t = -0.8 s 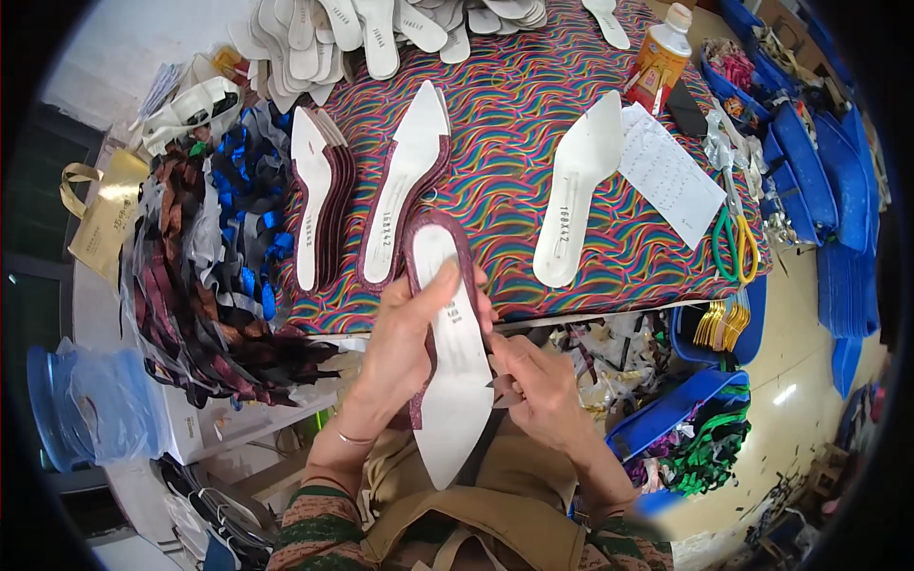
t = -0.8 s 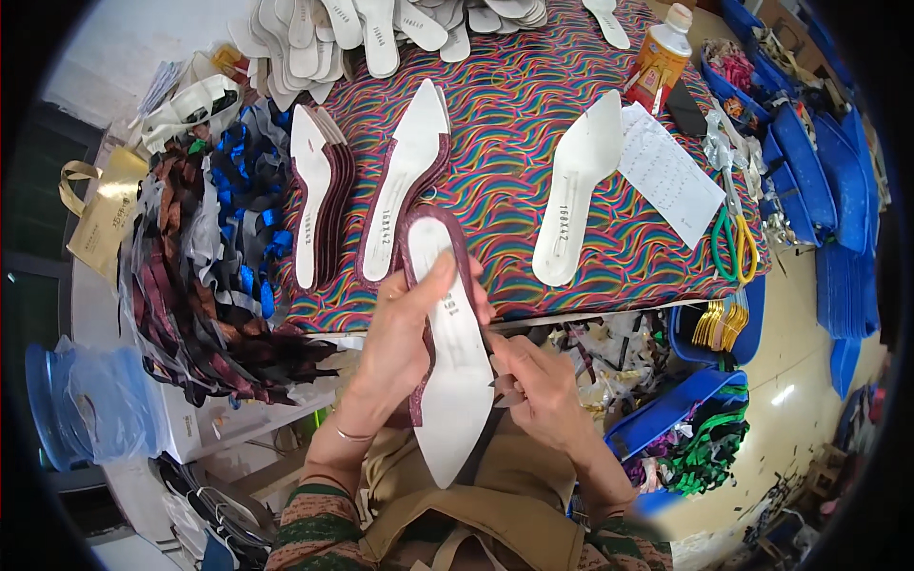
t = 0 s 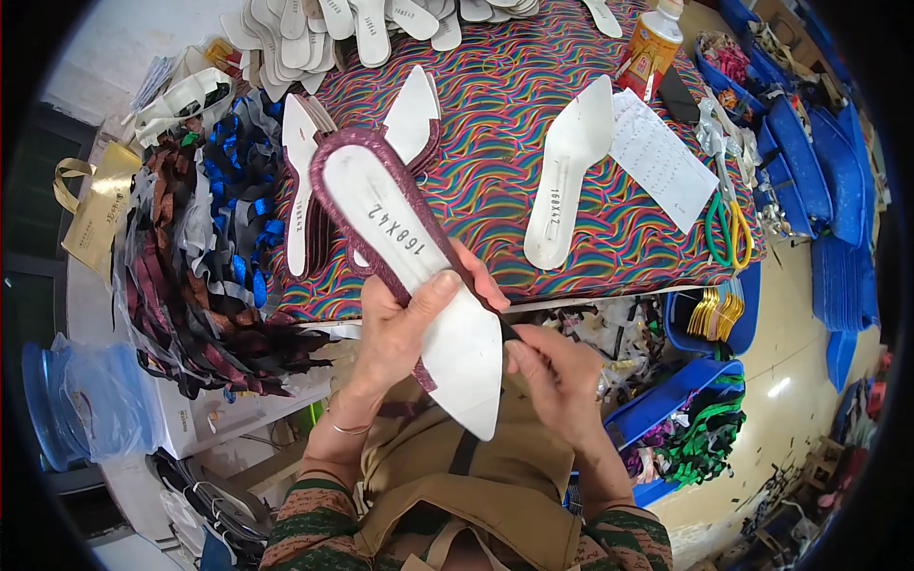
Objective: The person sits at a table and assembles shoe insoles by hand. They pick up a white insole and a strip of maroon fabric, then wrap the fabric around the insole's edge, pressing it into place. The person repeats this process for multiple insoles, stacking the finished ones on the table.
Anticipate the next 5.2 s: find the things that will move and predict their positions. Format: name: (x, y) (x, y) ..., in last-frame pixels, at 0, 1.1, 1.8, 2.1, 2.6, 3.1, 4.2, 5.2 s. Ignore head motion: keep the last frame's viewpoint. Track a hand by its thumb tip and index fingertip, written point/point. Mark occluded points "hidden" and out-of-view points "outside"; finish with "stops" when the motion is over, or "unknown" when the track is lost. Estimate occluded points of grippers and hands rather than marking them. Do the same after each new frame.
white insole with maroon trim: (417, 278) (343, 358) (355, 337) (405, 331) (466, 356) (451, 331) (522, 368) (495, 358)
small metal thread snips: hidden hidden (475, 390) (503, 364) (523, 302) (534, 370) hidden hidden
maroon fabric strip: (403, 408) (446, 318) (421, 330) (413, 334) (401, 340) stops
left hand: (452, 273)/(472, 259) (312, 323)/(331, 312) (375, 325)/(390, 312) (443, 324)/(442, 314) (486, 351)/(494, 345) (464, 313)/(487, 322) (528, 399)/(524, 386) (492, 296)/(534, 340)
right hand: (520, 358)/(513, 328) (427, 348)/(418, 359) (464, 370)/(464, 357) (474, 367)/(491, 373) (481, 314)/(488, 309) (498, 369)/(496, 369) (578, 292)/(556, 302) (536, 296)/(531, 309)

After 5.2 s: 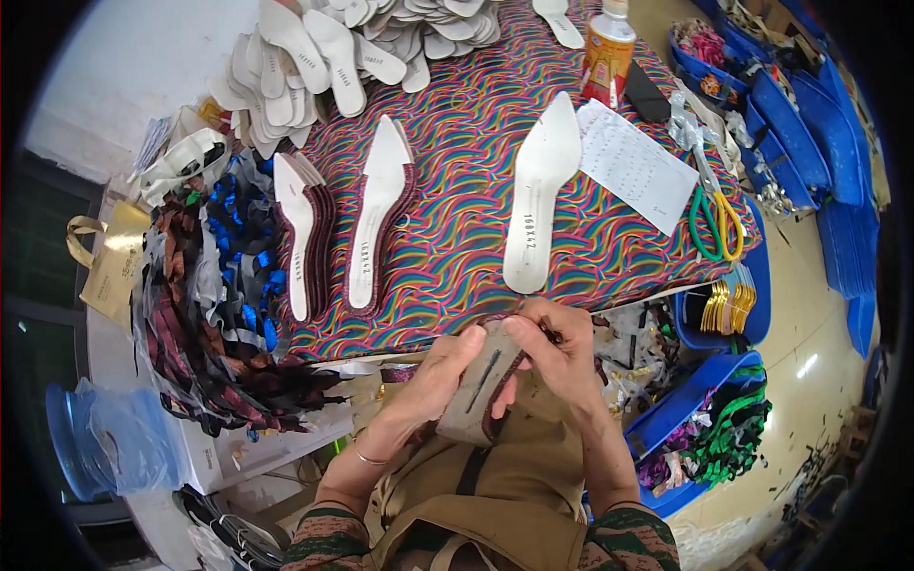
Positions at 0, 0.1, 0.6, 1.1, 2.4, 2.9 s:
white insole with maroon trim: (481, 383) (476, 386) (333, 202) (375, 206) stops
plain white insole: (540, 190) (540, 190) (543, 187) (481, 204) (470, 215) (470, 215)
maroon fabric strip: (400, 374) (400, 374) (400, 374) (400, 374) (469, 370) (472, 366)
left hand: (472, 325)/(520, 362) (471, 329)/(516, 358) (323, 244)/(337, 242) (349, 265)/(338, 247) (442, 394)/(444, 377) (440, 390)/(444, 373)
right hand: (513, 322)/(511, 334) (524, 319)/(508, 325) (520, 250)/(558, 227) (504, 310)/(512, 282) (523, 378)/(520, 364) (531, 372)/(525, 354)

